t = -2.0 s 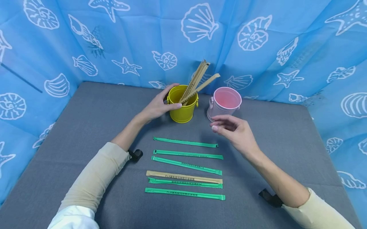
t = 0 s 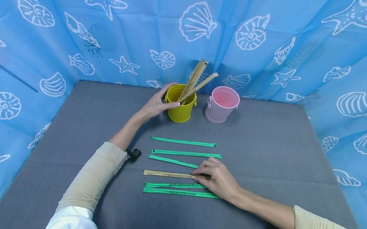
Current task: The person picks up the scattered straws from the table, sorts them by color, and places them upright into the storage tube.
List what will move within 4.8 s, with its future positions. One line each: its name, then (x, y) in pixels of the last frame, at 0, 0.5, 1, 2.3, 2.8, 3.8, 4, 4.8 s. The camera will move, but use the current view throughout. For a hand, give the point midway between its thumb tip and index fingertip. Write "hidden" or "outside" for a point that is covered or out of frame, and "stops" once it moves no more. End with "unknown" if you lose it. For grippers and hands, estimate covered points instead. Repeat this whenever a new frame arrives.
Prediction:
tan paper-wrapped straw: (182, 176) (181, 176) (185, 163) (213, 101) (210, 97) (198, 90) stops
right hand: (196, 177) (199, 176) (204, 167) (237, 102) (227, 95) (209, 85) (204, 86) (203, 90)

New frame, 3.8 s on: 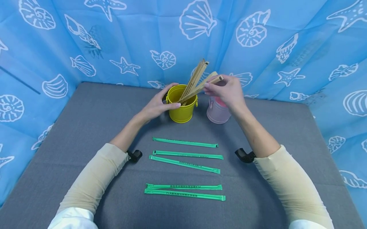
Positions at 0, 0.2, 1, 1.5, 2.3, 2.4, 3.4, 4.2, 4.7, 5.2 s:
green paper-wrapped straw: (185, 142) (185, 142) (185, 142) (185, 142) (185, 142) (185, 142) (186, 143) (187, 137) (184, 128) (182, 113)
left hand: (182, 94) (182, 93) (179, 93) (173, 98) (168, 118) (170, 123) (176, 141) (176, 136) (174, 125) (170, 110)
right hand: (209, 85) (205, 86) (204, 90) (217, 90) (237, 92) (238, 92) (235, 98) (237, 101) stops

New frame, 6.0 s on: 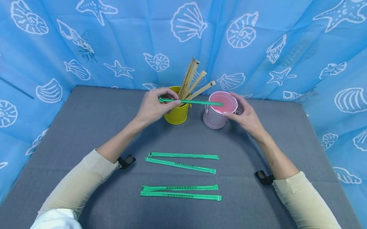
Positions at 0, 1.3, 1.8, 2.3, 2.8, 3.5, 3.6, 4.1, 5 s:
green paper-wrapped straw: (191, 102) (209, 99) stops
left hand: (183, 101) (207, 95) (205, 87) (197, 92) (190, 111) (178, 134) (177, 137) (176, 151) (178, 156)

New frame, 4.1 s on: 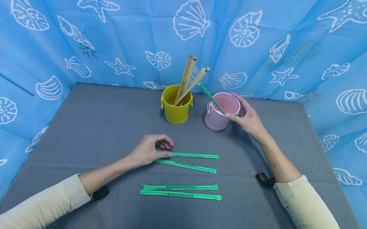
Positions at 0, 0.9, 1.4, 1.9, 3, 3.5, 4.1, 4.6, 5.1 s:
green paper-wrapped straw: (184, 155) (185, 155) (188, 146) (188, 131) (198, 102) (207, 98) (207, 97) (211, 97) (211, 97)
left hand: (177, 151) (179, 155) (177, 145) (174, 130) (187, 96) (197, 92) (201, 89) (207, 93) (200, 94)

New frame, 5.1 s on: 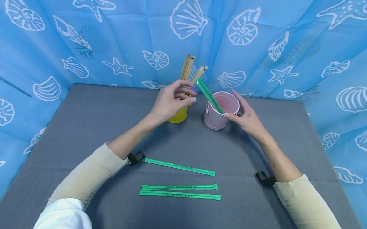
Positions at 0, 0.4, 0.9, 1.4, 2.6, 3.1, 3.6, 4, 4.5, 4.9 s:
green paper-wrapped straw: (179, 167) (179, 167) (179, 167) (179, 167) (181, 167) (181, 153) (185, 143) (183, 127) (186, 105) (191, 98)
left hand: (198, 93) (191, 107) (181, 128) (177, 153) (173, 161) (173, 151) (171, 138) (171, 123) (174, 101) (183, 94)

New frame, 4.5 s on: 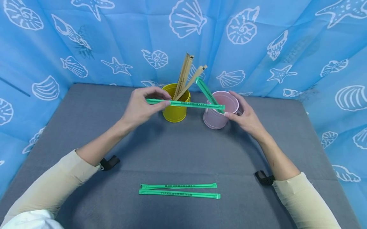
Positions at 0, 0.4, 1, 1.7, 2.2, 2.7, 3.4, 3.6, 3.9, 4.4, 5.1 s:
green paper-wrapped straw: (186, 104) (191, 97) (204, 98) (209, 96) stops
green paper-wrapped straw: (179, 186) (179, 186) (179, 186) (179, 186) (179, 186) (179, 186) (179, 186) (179, 186) (179, 186) (179, 186) (180, 173)
left hand: (174, 100) (183, 93) (196, 93) (211, 92) (199, 85) (185, 103) (176, 151) (173, 164) (167, 174) (167, 187) (169, 174)

